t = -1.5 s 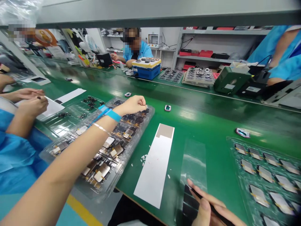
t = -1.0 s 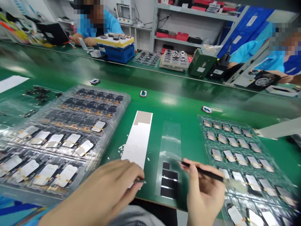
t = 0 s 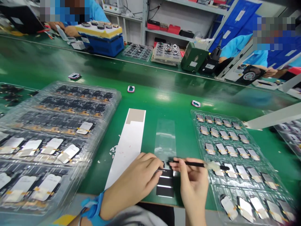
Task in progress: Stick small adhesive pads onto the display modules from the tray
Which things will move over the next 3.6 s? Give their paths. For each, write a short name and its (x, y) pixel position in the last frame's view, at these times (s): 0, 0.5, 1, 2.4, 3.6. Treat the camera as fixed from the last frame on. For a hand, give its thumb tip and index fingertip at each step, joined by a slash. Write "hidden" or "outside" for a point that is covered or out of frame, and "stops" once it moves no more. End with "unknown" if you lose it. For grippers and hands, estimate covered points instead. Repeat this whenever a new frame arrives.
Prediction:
black tweezers with taped handle: (198, 165) (201, 175) (195, 179) (190, 178) (189, 178)
small black display module: (161, 167) (155, 162) (151, 161) stops
left hand: (160, 171)/(163, 173) (157, 165)/(160, 163) (154, 161)/(162, 148) (153, 162)/(160, 142) (152, 162)/(160, 142)
right hand: (180, 162)/(187, 161) (181, 167)/(190, 171) (171, 166)/(180, 170) (166, 165)/(174, 168) (166, 165)/(173, 169)

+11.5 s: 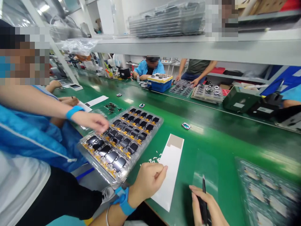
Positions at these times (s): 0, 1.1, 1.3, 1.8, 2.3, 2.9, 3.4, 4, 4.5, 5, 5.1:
black tweezers with taped handle: (205, 204) (203, 207) (204, 206) (204, 208) (205, 209) (220, 220) outside outside outside outside outside
small black display module with orange flex cable: hidden hidden hidden hidden hidden hidden hidden hidden (119, 163) (135, 165) (156, 174)
left hand: (164, 166)/(154, 178) (156, 166)/(164, 164) (162, 161)/(169, 153) (167, 154)/(173, 147) (163, 153)/(169, 145) (136, 155)/(138, 151) (136, 161)/(138, 160) (135, 158)/(136, 155) (123, 165)/(121, 160) (137, 169)/(137, 167) (154, 176)/(156, 169)
right hand: (192, 198)/(192, 193) (192, 197)/(191, 194) (193, 198)/(192, 194) (194, 198)/(191, 194) (193, 198)/(192, 194) (205, 204)/(206, 201) outside outside unknown

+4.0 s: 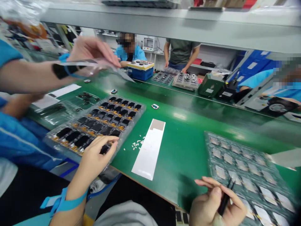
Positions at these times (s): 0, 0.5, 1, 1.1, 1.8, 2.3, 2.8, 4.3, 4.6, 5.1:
black tweezers with taped handle: (225, 200) (220, 190) (215, 181) (204, 178) (171, 163) (169, 169) (162, 167) (162, 166) stops
small black display module with orange flex cable: hidden (99, 152) (115, 149) (137, 152) (155, 152) (155, 157) (145, 151) (149, 153) (149, 154) (147, 151)
left hand: (115, 143)/(117, 140) (103, 152)/(101, 148) (117, 151)/(118, 150) (135, 154)/(137, 148) (160, 152)/(161, 157) (159, 158)/(162, 160) (149, 151)/(150, 153) (151, 153)/(155, 155) (152, 155)/(155, 157) (151, 153)/(153, 155)

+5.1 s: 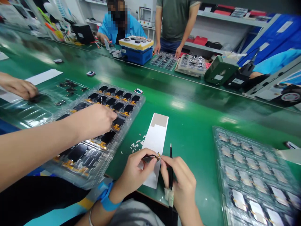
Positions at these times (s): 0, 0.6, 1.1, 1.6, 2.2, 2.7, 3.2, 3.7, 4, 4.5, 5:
black tweezers with taped handle: (171, 176) (172, 175) (180, 176) (181, 179) (180, 177) (171, 170) (186, 178) (188, 181) (188, 181) (192, 188) (197, 195)
small black display module with orange flex cable: (150, 158) (151, 161) (151, 164) (153, 164) (152, 164) (147, 160) (155, 168) (158, 169) (158, 167) (161, 168) (166, 172)
left hand: (155, 159)/(158, 161) (156, 161)/(158, 164) (157, 163)/(154, 164) (159, 163)/(159, 165) (154, 160)/(153, 162) (148, 156)/(147, 158) (160, 167)/(160, 167) (163, 168)/(163, 169) (164, 165)/(164, 167) (166, 167)/(165, 171) (171, 171)/(170, 174)
right hand: (164, 163)/(160, 159) (167, 159)/(162, 159) (161, 163)/(158, 167) (161, 164)/(160, 167) (165, 158)/(162, 159) (162, 159)/(159, 158) (166, 169)/(162, 169) (168, 170)/(163, 170) (166, 166)/(163, 171) (168, 170)/(167, 174) (173, 173)/(172, 179)

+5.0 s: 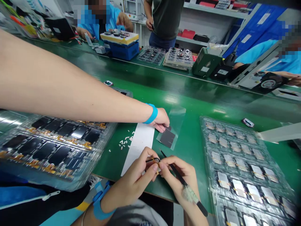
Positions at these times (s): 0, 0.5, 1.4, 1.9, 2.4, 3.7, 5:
black tweezers with taped handle: (181, 180) (181, 179) (164, 111) (158, 114) (157, 113) (177, 153) (169, 157)
small black display module with orange flex cable: (152, 163) (152, 162) (141, 160) (142, 163) (141, 163) (143, 148) (63, 161)
left hand: (157, 162)/(157, 165) (158, 163)/(157, 162) (140, 160)/(145, 161) (139, 165)/(144, 164) (139, 164)/(145, 162) (142, 141)/(146, 145) (81, 151)/(80, 158)
right hand: (159, 163)/(159, 169) (159, 161)/(159, 167) (151, 111)/(152, 115) (147, 114)/(150, 116) (145, 114)/(149, 115) (161, 148)/(166, 150) (158, 152)/(167, 154)

